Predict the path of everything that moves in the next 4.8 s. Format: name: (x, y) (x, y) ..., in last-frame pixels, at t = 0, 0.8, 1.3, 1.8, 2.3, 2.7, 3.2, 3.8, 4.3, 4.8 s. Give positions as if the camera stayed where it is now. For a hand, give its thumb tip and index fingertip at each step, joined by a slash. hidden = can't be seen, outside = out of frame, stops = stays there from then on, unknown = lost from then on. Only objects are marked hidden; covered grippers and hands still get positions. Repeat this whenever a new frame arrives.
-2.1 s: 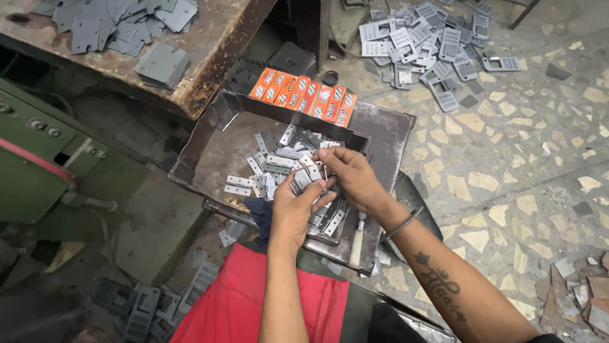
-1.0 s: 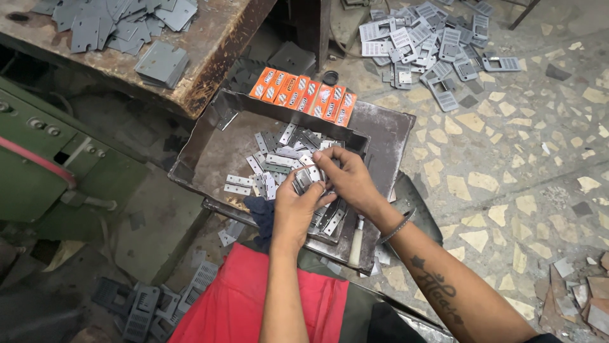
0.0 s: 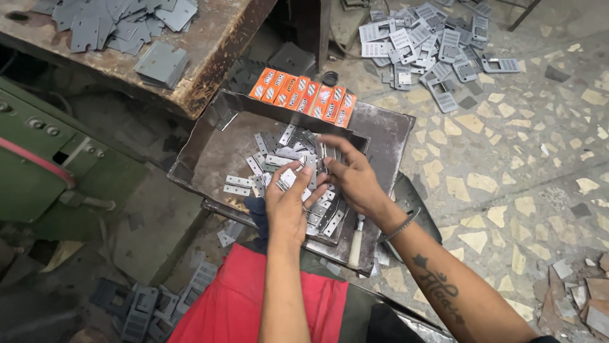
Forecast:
silver metal hinge: hidden (309, 165) (313, 164) (310, 165) (310, 166) (309, 166) (307, 166) (313, 163) (319, 154) (296, 155)
left hand: (307, 171)/(297, 165) (309, 172)/(309, 166) (319, 173)/(319, 167) (317, 171)/(312, 170) (318, 173)/(315, 164) (319, 174)/(317, 165) (316, 177)/(316, 167) (310, 176)/(307, 169) (292, 168)/(290, 158) (289, 163)/(288, 161)
right hand: (327, 160)/(321, 141) (321, 160)/(316, 158) (324, 158)/(317, 162) (325, 161)/(319, 162) (324, 159)/(316, 160) (323, 159)/(315, 161) (312, 161)/(308, 172) (319, 150)/(308, 167) (326, 146)/(317, 136) (313, 166)/(307, 142)

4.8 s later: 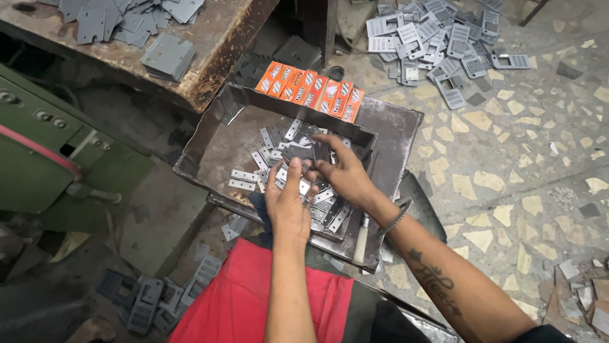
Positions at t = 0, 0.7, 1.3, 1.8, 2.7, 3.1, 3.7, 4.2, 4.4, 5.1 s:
stack of metal hinge leaves: (290, 179) (299, 177) (301, 175) (298, 178) (303, 174) (308, 182) (299, 181) (300, 174) stops
silver metal hinge: hidden hidden hidden hidden (313, 162) (322, 159) (326, 146) hidden hidden hidden
left hand: (294, 161)/(293, 159) (311, 163)/(314, 158) (313, 165)/(316, 160) (308, 169)/(309, 157) (319, 168)/(320, 164) (307, 163)/(316, 165) (299, 177)/(299, 159) (314, 167)/(313, 163) (318, 167)/(320, 162) (315, 165)/(320, 164)
right hand: (318, 163)/(312, 139) (317, 154)/(307, 159) (329, 143)/(310, 154) (337, 140)/(333, 129) (327, 145)/(310, 152) (334, 138)/(317, 148) (332, 148)/(328, 131) (328, 148)/(314, 154) (325, 151)/(315, 156) (321, 152)/(313, 159)

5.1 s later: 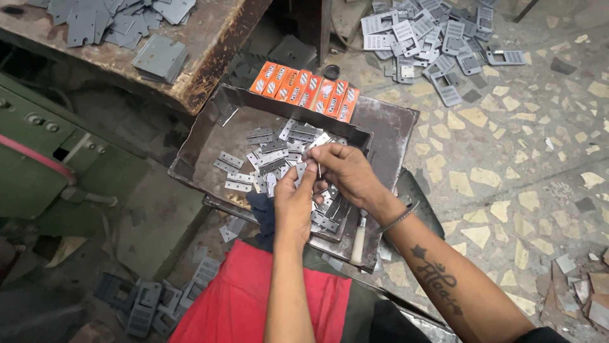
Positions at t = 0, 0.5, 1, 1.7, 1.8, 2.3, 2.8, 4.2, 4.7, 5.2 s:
left hand: (312, 164)/(317, 164) (321, 170)/(320, 160) (319, 171)/(320, 161) (321, 173)/(321, 166) (321, 172)/(321, 168) (316, 170)/(317, 168) (316, 169)/(317, 170) (313, 170)/(310, 166) (308, 173)/(298, 167) (311, 172)/(298, 163)
right hand: (318, 152)/(311, 159) (321, 149)/(311, 155) (317, 152)/(310, 157) (313, 158)/(309, 160) (314, 157)/(309, 162) (315, 154)/(307, 158) (316, 154)/(307, 166) (310, 161)/(305, 164) (308, 169)/(305, 159) (309, 167)/(309, 153)

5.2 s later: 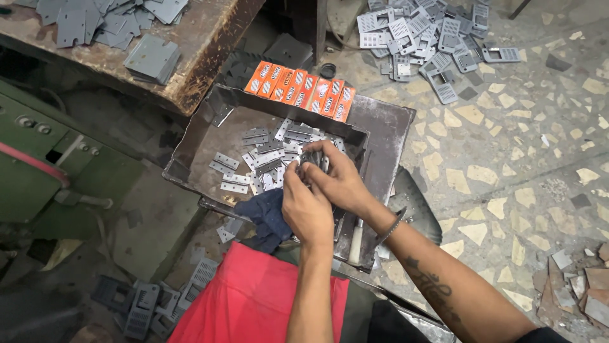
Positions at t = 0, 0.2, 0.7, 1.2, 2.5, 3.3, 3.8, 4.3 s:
stack of metal hinge leaves: (298, 178) (299, 178) (273, 177) (283, 173) (293, 173) hidden hidden hidden
left hand: (308, 171)/(294, 162) (306, 172)/(293, 160) (290, 183)/(274, 163) (300, 167)/(295, 162) (310, 171)/(308, 163) (299, 171)/(299, 170) (309, 172)/(300, 164) (312, 172)/(303, 163)
right hand: (306, 166)/(306, 152) (316, 155)/(308, 150) (322, 165)/(316, 133) (312, 154)/(306, 153) (320, 150)/(308, 144) (311, 157)/(305, 159) stops

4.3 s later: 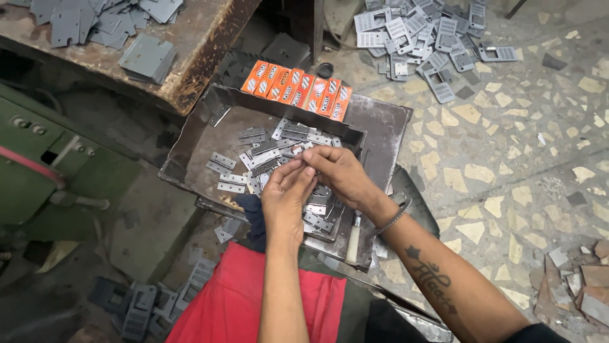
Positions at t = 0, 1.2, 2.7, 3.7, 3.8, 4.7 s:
silver metal hinge: (304, 155) (312, 156) (334, 145) (327, 149) (315, 151) (294, 170)
left hand: (308, 172)/(299, 163) (302, 169)/(299, 160) (311, 205)/(310, 195) (297, 175)/(295, 172) (286, 169)/(285, 164) (289, 173)/(297, 163)
right hand: (310, 154)/(298, 159) (321, 144)/(315, 148) (344, 136)/(334, 132) (332, 147)/(329, 132) (322, 152)/(317, 136) (296, 165)/(293, 163)

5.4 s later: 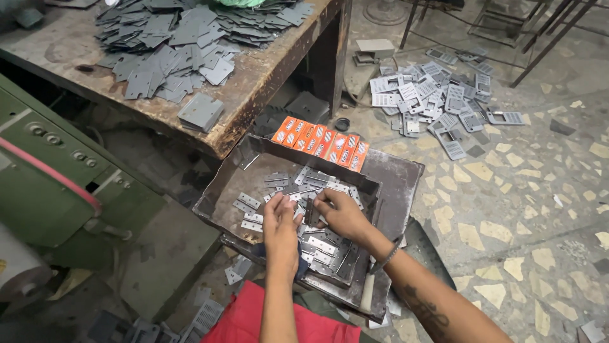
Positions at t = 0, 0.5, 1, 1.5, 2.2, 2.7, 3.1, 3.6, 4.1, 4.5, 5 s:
silver metal hinge: hidden hidden hidden hidden (306, 186) (311, 196) (311, 195) (311, 195) (311, 197) (319, 191) hidden
thin metal hinge pin: (251, 162) (251, 162) (251, 163) (251, 163) (296, 183) (313, 190) hidden hidden hidden hidden hidden
left hand: (287, 206)/(284, 195) (285, 206)/(277, 196) (257, 166)/(251, 154) (247, 167)/(243, 163) (285, 187)/(288, 183) (301, 202)/(306, 194) (308, 208)/(308, 193) (305, 207)/(306, 194) (302, 205)/(303, 195) (284, 201)/(285, 189) (290, 208)/(281, 193)
right hand: (316, 202)/(316, 208) (333, 195)/(333, 190) (328, 197)/(328, 193) (329, 194)/(328, 190) (321, 186)/(312, 183) (312, 200)/(309, 196) (313, 199)/(311, 194) (315, 200)/(313, 195) (322, 196)/(314, 197) (329, 182)/(328, 172) (315, 233)/(305, 200)

